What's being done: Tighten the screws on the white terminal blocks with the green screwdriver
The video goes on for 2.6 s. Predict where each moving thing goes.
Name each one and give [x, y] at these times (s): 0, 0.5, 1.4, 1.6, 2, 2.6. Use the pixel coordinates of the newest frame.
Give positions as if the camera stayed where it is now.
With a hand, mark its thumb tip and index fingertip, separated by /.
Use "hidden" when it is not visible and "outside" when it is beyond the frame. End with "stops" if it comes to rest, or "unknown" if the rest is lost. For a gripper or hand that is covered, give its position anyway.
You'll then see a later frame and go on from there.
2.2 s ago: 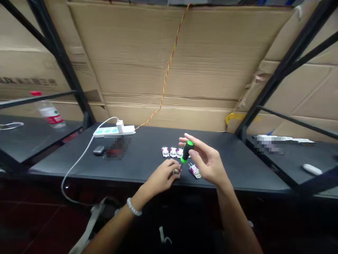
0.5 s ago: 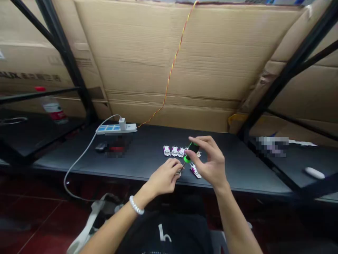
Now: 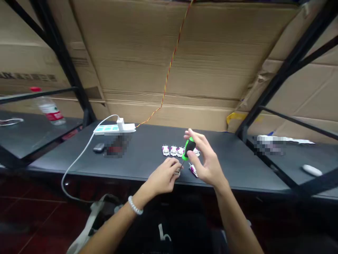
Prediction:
right hand: [187, 151]/[187, 131] [186, 151]/[185, 138] stops

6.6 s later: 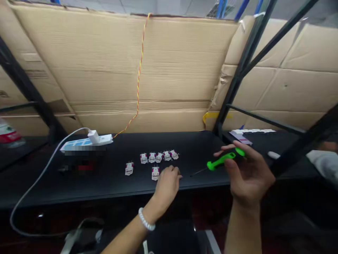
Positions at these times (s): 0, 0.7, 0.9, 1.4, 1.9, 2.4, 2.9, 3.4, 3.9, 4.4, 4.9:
green and black screwdriver: [221, 161] [217, 162] [216, 162] [210, 164] [199, 167] [180, 175] [168, 185] [165, 189] [169, 184] [171, 181] [166, 179]
tiny white and metal contact piece: hidden hidden [175, 174] [167, 180] [162, 187] [154, 185] [150, 181] [146, 181] [152, 184] [153, 176] [153, 173]
left hand: [178, 174]/[179, 177] [172, 173]/[174, 176] [171, 174]/[174, 178] [162, 183]/[167, 186] [156, 189]/[161, 194] [148, 187]/[152, 194] [141, 184]/[149, 188] [137, 180]/[143, 185] [149, 180]/[150, 185] [150, 172]/[157, 177] [153, 174]/[154, 177]
right hand: [223, 157]/[235, 142] [218, 159]/[229, 143] [218, 160]/[227, 144] [211, 161]/[217, 146] [200, 166]/[204, 150] [169, 175]/[164, 169] [155, 186]/[148, 183] [152, 188]/[143, 184] [153, 183]/[147, 183] [156, 178]/[152, 179] [156, 176]/[154, 176]

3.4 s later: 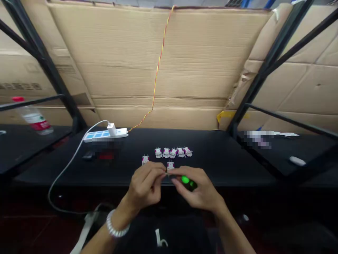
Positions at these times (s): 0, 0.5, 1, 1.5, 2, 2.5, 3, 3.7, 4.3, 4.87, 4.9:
green and black screwdriver: [188, 183] [192, 178] [192, 176] [184, 174] [182, 174] [180, 173] [178, 173] [178, 172] [177, 173] [196, 155] [195, 155]
tiny white and metal contact piece: [168, 174] [175, 177] [174, 170] [171, 168] [170, 168] hidden hidden hidden hidden hidden hidden
left hand: [160, 172]/[166, 177] [172, 173]/[173, 178] [172, 166]/[177, 171] [171, 168]/[172, 171] [168, 172]/[170, 174] [167, 169]/[170, 173] [167, 169]/[171, 171] [168, 171]/[171, 173] stops
right hand: [174, 181]/[166, 176] [175, 176]/[171, 176] [177, 172]/[174, 173] [174, 170]/[172, 170] [172, 173]/[169, 173] [175, 172]/[171, 173] [174, 172]/[172, 172] [174, 172]/[173, 173] [175, 174]/[172, 173] [196, 155]/[201, 136] [194, 154]/[200, 136]

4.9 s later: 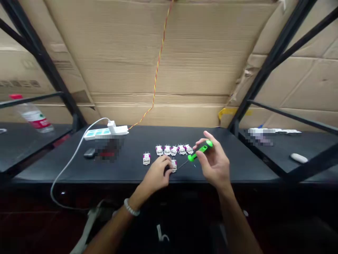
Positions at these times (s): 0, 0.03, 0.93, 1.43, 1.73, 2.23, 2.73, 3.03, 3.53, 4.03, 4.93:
green and black screwdriver: [198, 152] [197, 152] [191, 152] [175, 147] [175, 146] [175, 146] [168, 147] [174, 147] [178, 143] [177, 141] [175, 143]
right hand: [197, 152]/[203, 133] [196, 151]/[202, 132] [190, 153]/[199, 133] [173, 147]/[170, 130] [172, 143]/[170, 132] [176, 145]/[170, 131] [171, 144]/[160, 132] [172, 147]/[168, 136] [175, 146]/[173, 129] [180, 145]/[175, 126] [179, 146]/[173, 128]

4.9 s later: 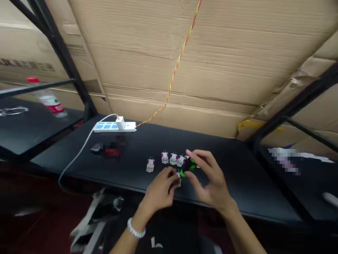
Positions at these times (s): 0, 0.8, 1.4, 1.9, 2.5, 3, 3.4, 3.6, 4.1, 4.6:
green and black screwdriver: [187, 168] [187, 170] [185, 173] [185, 176] [185, 171] [187, 173] [187, 173] [187, 173] [188, 172] [208, 177]
right hand: [189, 170]/[187, 151] [185, 169]/[182, 151] [182, 174]/[179, 155] [187, 175]/[178, 156] [183, 172]/[179, 154] [187, 172]/[181, 154] [188, 172]/[182, 154] [185, 171]/[181, 156] [182, 171]/[182, 160] [209, 173]/[213, 163]

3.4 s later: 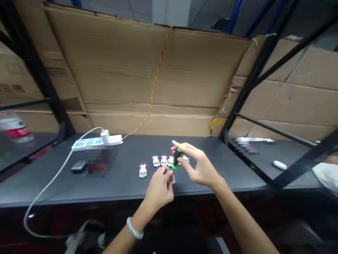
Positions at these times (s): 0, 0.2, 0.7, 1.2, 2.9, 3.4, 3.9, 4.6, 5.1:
green and black screwdriver: [177, 159] [177, 159] [177, 159] [193, 158] [247, 162] [243, 163] [228, 163] [225, 163] [207, 164]
left hand: [169, 182]/[173, 181] [169, 182]/[174, 182] [169, 182]/[174, 182] [168, 183]/[173, 183] [186, 175]/[191, 179] [184, 174]/[189, 177] [169, 176]/[172, 179] [171, 177]/[174, 181] [171, 178]/[174, 181]
right hand: [178, 158]/[170, 143] [175, 159]/[170, 146] [173, 159]/[171, 151] [193, 154]/[194, 146] [252, 159]/[260, 151] [248, 160]/[256, 151] [232, 160]/[238, 150] [228, 161]/[234, 151] [210, 163]/[214, 148]

